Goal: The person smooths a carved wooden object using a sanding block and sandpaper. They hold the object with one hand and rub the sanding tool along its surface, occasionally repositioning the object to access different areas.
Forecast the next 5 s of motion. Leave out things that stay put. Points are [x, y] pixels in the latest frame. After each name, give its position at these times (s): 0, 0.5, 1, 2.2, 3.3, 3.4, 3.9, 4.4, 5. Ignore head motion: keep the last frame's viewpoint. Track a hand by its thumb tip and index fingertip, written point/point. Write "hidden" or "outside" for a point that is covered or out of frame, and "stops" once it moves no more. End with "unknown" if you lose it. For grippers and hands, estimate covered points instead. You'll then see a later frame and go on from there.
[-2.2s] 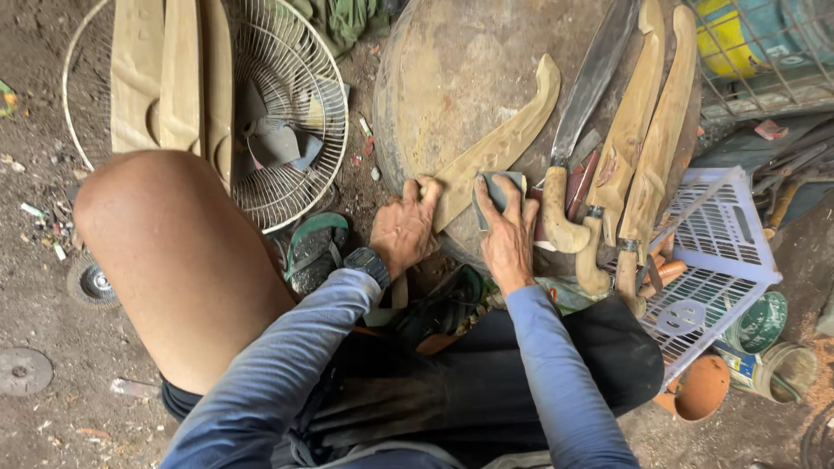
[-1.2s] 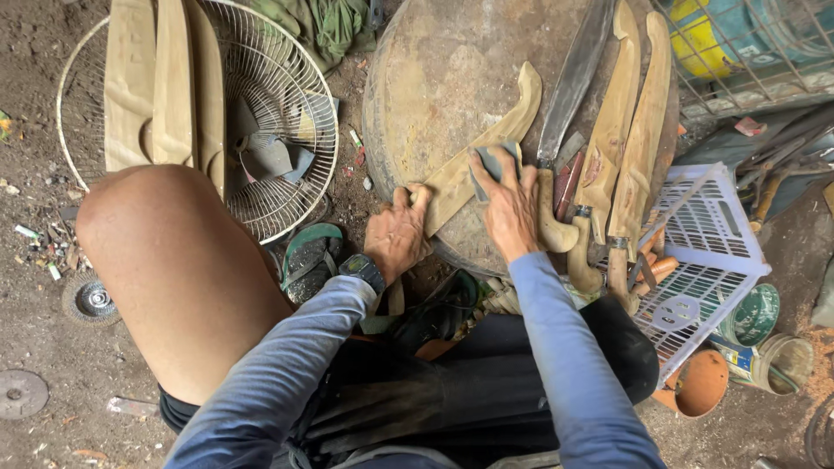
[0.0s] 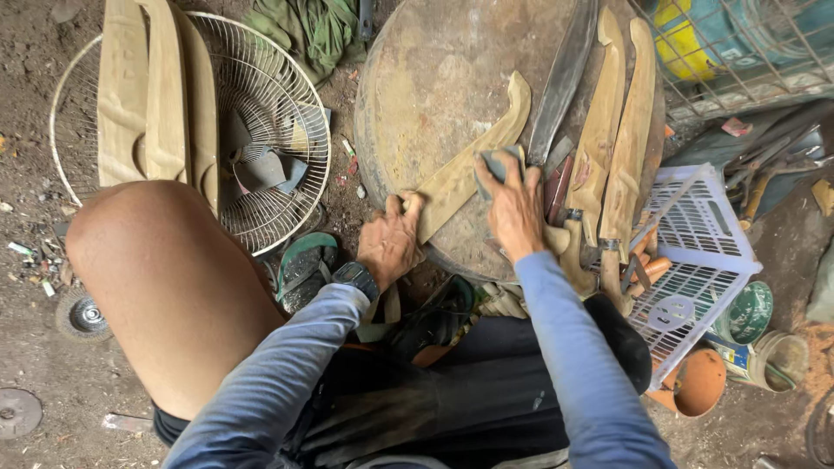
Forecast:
carved wooden machete sheath: [469, 167] [470, 162] [465, 156] [465, 159] [440, 182] [440, 188] [446, 179] [452, 173] [444, 186]
grey sandpaper sanding block: [500, 171] [490, 189] [464, 216] [449, 231] [472, 166] [484, 142] [499, 101] [500, 80] [459, 158]
left hand: [423, 236]/[408, 191] [421, 242]/[411, 192] [418, 252]/[409, 195] [422, 248]/[413, 196] [411, 272]/[392, 213] [411, 273]/[392, 214] [410, 272]/[390, 215] [409, 270]/[393, 214] [413, 277]/[389, 220]
right hand: [511, 200]/[475, 160] [490, 218]/[479, 164] [449, 247]/[456, 195] [456, 249]/[445, 201] [457, 166]/[468, 144] [465, 157]/[472, 131] [483, 116]/[490, 94] [485, 101]/[492, 82] [445, 190]/[430, 165]

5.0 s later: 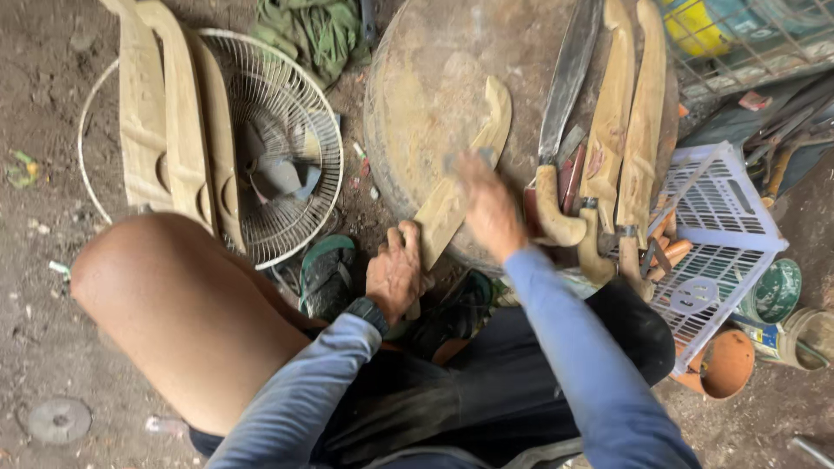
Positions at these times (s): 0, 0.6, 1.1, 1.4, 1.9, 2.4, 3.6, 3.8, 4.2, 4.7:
carved wooden machete sheath: [456, 191] [459, 193] [457, 196] [458, 196] [444, 248] [432, 235] [444, 220] [446, 230] [445, 222] [445, 194]
grey sandpaper sanding block: [469, 164] [475, 194] [476, 173] [445, 246] [471, 225] [448, 235] [477, 191] [407, 267] [475, 216] [456, 229]
left hand: [429, 283]/[403, 228] [418, 227]/[431, 233] [427, 229]/[437, 235] [433, 243]/[437, 252] [414, 261]/[428, 273] [413, 284]/[424, 248] [405, 243]/[416, 252] [410, 265]/[421, 246] [417, 251]/[413, 243] [405, 226]/[439, 247]
right hand: [457, 196]/[441, 172] [459, 213]/[468, 179] [470, 192]/[479, 169] [433, 274]/[428, 235] [479, 256]/[466, 206] [442, 276]/[418, 231] [478, 238]/[450, 197] [434, 286]/[397, 262] [459, 238]/[474, 200] [434, 257]/[438, 223]

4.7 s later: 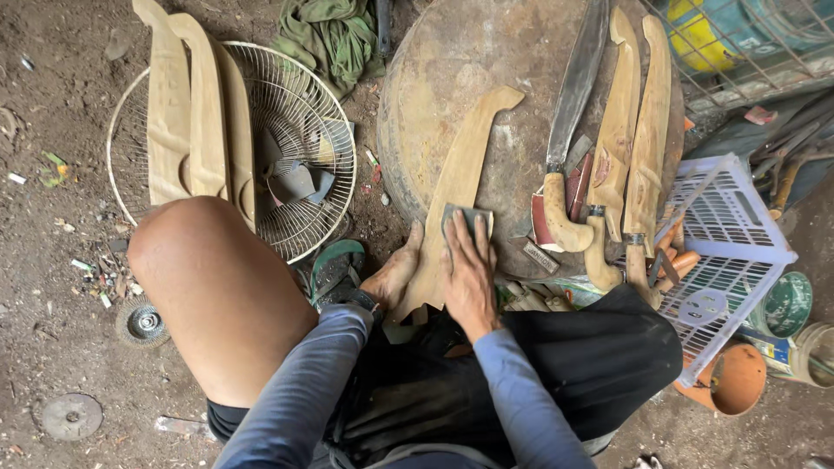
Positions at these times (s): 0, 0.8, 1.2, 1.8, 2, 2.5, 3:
grey sandpaper sanding block: [467, 225] [485, 156] [474, 180] [468, 194] [479, 165] [495, 149] [497, 169]
left hand: [416, 222]/[448, 244] [422, 214]/[459, 244] [420, 213]/[453, 238] [423, 215]/[455, 233] [423, 216]/[452, 241] [424, 220]/[460, 258] [425, 220]/[458, 251]
right hand: [445, 253]/[449, 220] [463, 182]/[469, 151] [453, 210]/[458, 180] [448, 220]/[450, 193] [452, 196]/[456, 167] [476, 167]/[481, 146] [477, 186]/[485, 160]

